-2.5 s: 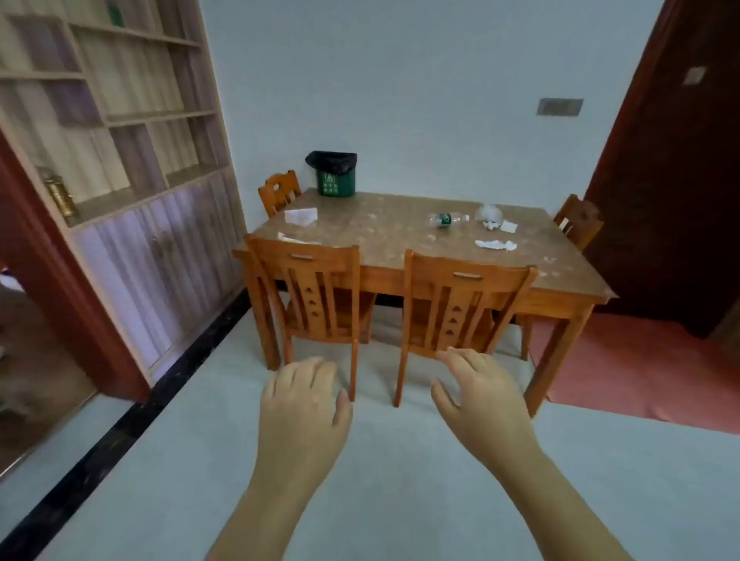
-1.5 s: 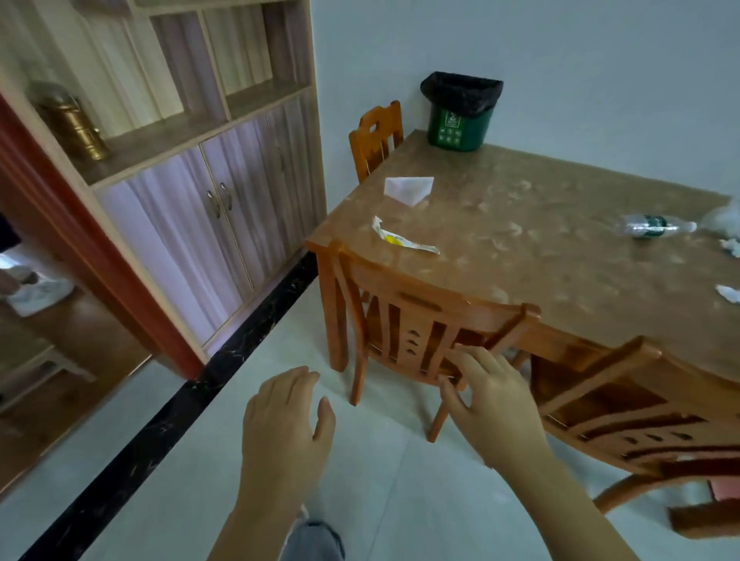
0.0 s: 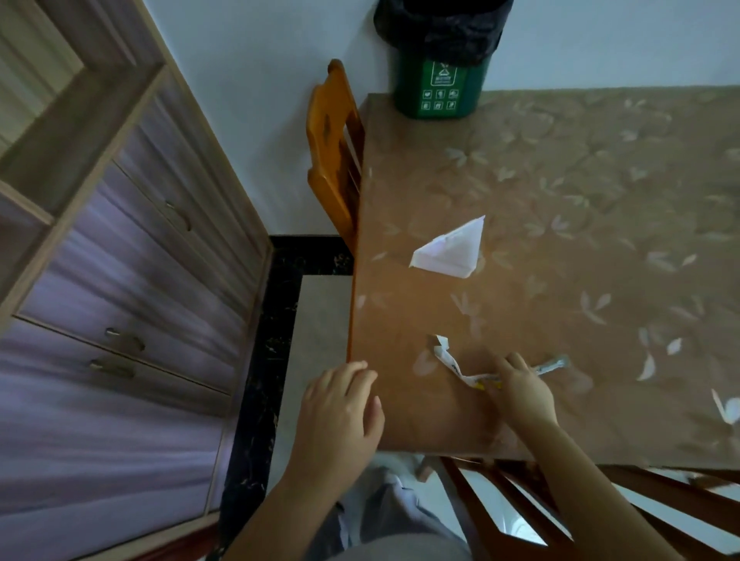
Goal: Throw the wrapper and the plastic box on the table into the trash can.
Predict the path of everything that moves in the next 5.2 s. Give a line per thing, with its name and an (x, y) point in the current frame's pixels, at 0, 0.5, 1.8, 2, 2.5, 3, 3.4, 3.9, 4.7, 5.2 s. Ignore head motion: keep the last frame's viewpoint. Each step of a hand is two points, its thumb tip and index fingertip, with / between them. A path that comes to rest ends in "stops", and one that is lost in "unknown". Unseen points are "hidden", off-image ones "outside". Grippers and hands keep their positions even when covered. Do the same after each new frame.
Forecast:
white and yellow wrapper strip: (486, 379) (449, 348) (481, 299) (475, 302) (470, 273) (445, 151) (412, 69) outside hidden hidden
translucent triangular plastic box: (453, 251) (453, 251) (456, 246) (458, 245) (460, 214) (404, 58) outside outside outside outside
left hand: (372, 406)/(374, 380) (327, 351)/(332, 330) (427, 254)/(431, 242) (426, 257)/(431, 249) (427, 224)/(424, 218) (377, 84)/(370, 75) outside outside outside (352, 59)/(360, 53)
right hand: (488, 379)/(494, 369) (445, 348)/(453, 356) (479, 287)/(473, 295) (474, 291)/(469, 298) (465, 262)/(462, 267) (434, 139)/(427, 132) (396, 54)/(387, 45) outside (435, 44)/(448, 38) (371, 98)/(387, 92)

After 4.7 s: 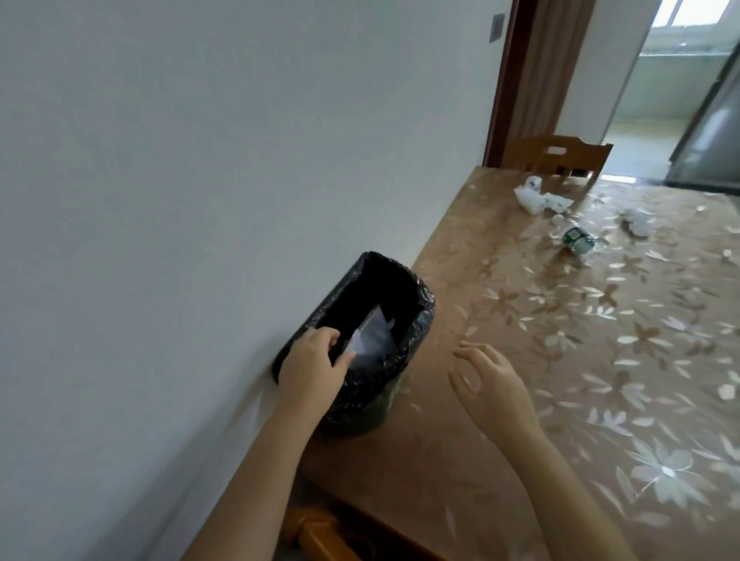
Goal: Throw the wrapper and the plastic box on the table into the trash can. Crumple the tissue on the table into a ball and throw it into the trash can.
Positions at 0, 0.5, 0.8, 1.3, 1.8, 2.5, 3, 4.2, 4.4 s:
translucent triangular plastic box: (371, 340) (362, 369) hidden hidden hidden hidden hidden hidden hidden
left hand: (350, 346)/(338, 332) (418, 522)/(411, 496) outside outside unknown
right hand: (454, 374)/(455, 355) (508, 529)/(511, 494) outside outside unknown

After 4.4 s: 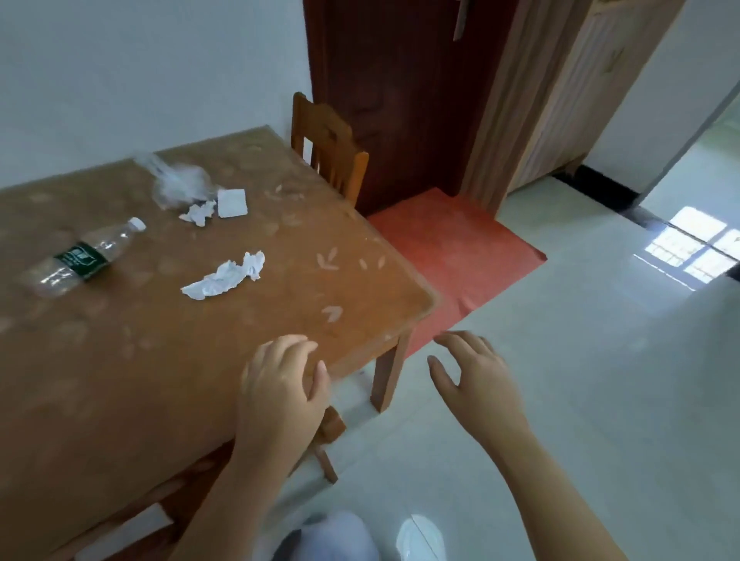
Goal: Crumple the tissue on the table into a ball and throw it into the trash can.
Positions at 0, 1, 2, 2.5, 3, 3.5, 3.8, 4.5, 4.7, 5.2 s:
larger ragged white tissue: (216, 281) (216, 281) (245, 296) (253, 288) (181, 547) outside outside hidden hidden hidden
small crumpled tissue piece: (253, 264) (253, 264) (273, 277) (299, 276) (242, 413) outside outside hidden hidden hidden
left hand: (313, 363)/(311, 353) (231, 283)/(217, 279) (230, 301)/(232, 299) (241, 296)/(245, 291) outside outside unknown
right hand: (433, 357)/(435, 341) (275, 245)/(270, 240) (277, 273)/(274, 271) (301, 272)/(302, 267) (246, 412)/(245, 404) outside outside unknown

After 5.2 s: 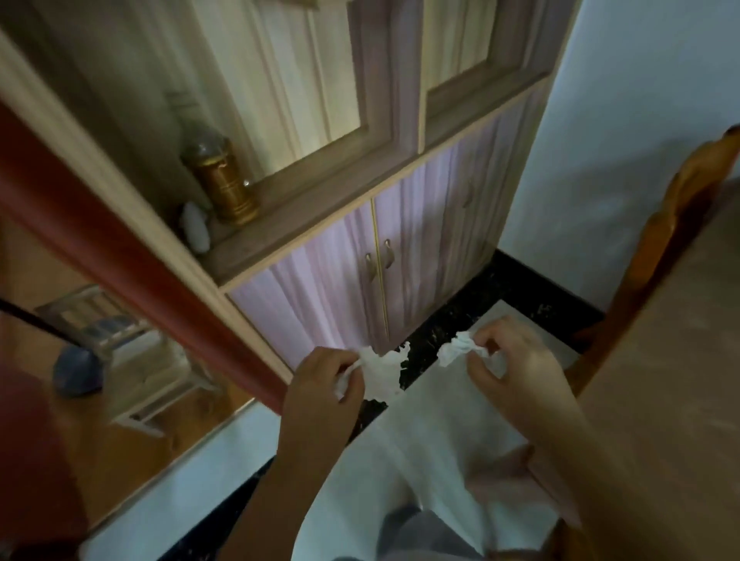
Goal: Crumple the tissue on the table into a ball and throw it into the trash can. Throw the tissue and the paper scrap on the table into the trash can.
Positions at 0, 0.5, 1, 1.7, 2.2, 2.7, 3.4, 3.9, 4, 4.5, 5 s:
larger ragged white tissue: (379, 372) (480, 214) (580, 157) outside outside outside hidden hidden hidden hidden hidden
small crumpled tissue piece: (459, 348) (540, 251) (636, 182) outside outside hidden hidden hidden hidden hidden hidden
left hand: (355, 368)/(357, 361) (462, 209)/(465, 204) (567, 149)/(570, 144) outside outside outside outside (719, 237)/(738, 242) (675, 262)/(693, 267) (498, 416)/(500, 435) outside
right hand: (476, 354)/(480, 350) (545, 247)/(551, 239) (639, 178)/(647, 167) outside outside outside outside (655, 260)/(670, 276) (603, 281)/(613, 297) (395, 394)/(381, 415) outside

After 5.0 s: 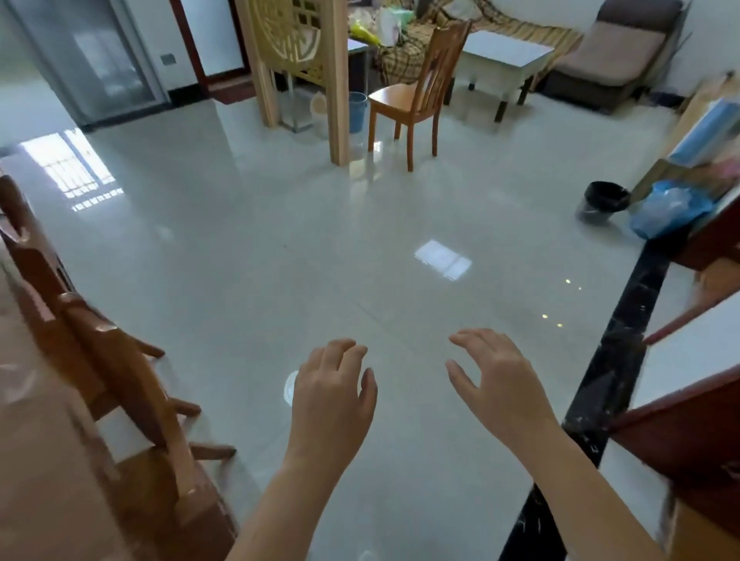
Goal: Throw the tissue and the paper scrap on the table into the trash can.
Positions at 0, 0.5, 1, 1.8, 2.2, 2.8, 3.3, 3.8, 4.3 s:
left hand: (361, 380)/(359, 359) (326, 227)/(321, 215) (234, 177)/(225, 167) (82, 91)/(74, 85) (18, 91)/(8, 86) outside outside outside outside
right hand: (452, 365)/(455, 341) (393, 209)/(392, 197) (279, 151)/(275, 143) (115, 84)/(111, 81) (46, 78)/(40, 76) outside outside outside outside

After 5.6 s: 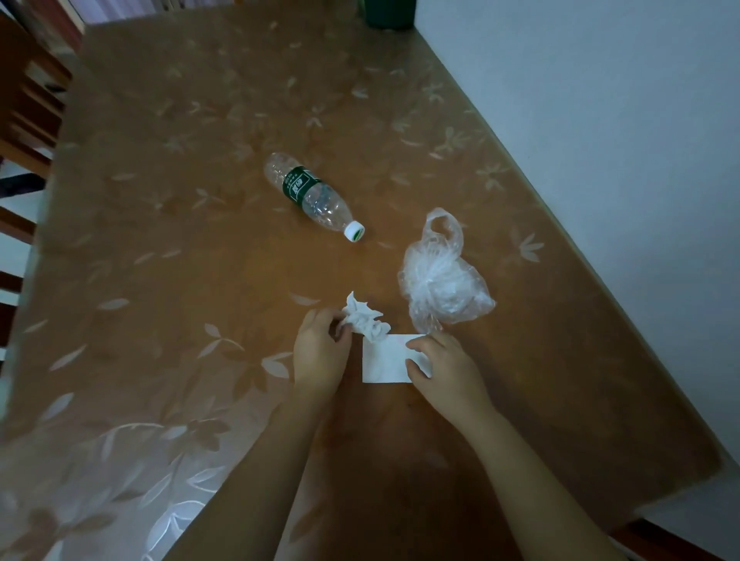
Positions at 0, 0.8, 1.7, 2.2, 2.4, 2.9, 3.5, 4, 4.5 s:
crumpled white tissue wad: (364, 318) (247, 500) outside outside outside outside outside outside outside
flat white rectangular paper scrap: (394, 359) (370, 378) outside outside outside outside outside outside outside
left hand: (343, 327)/(345, 318) (232, 518)/(224, 505) outside outside outside outside outside outside outside
right hand: (408, 358)/(408, 342) (372, 395)/(368, 390) outside outside outside outside outside outside outside

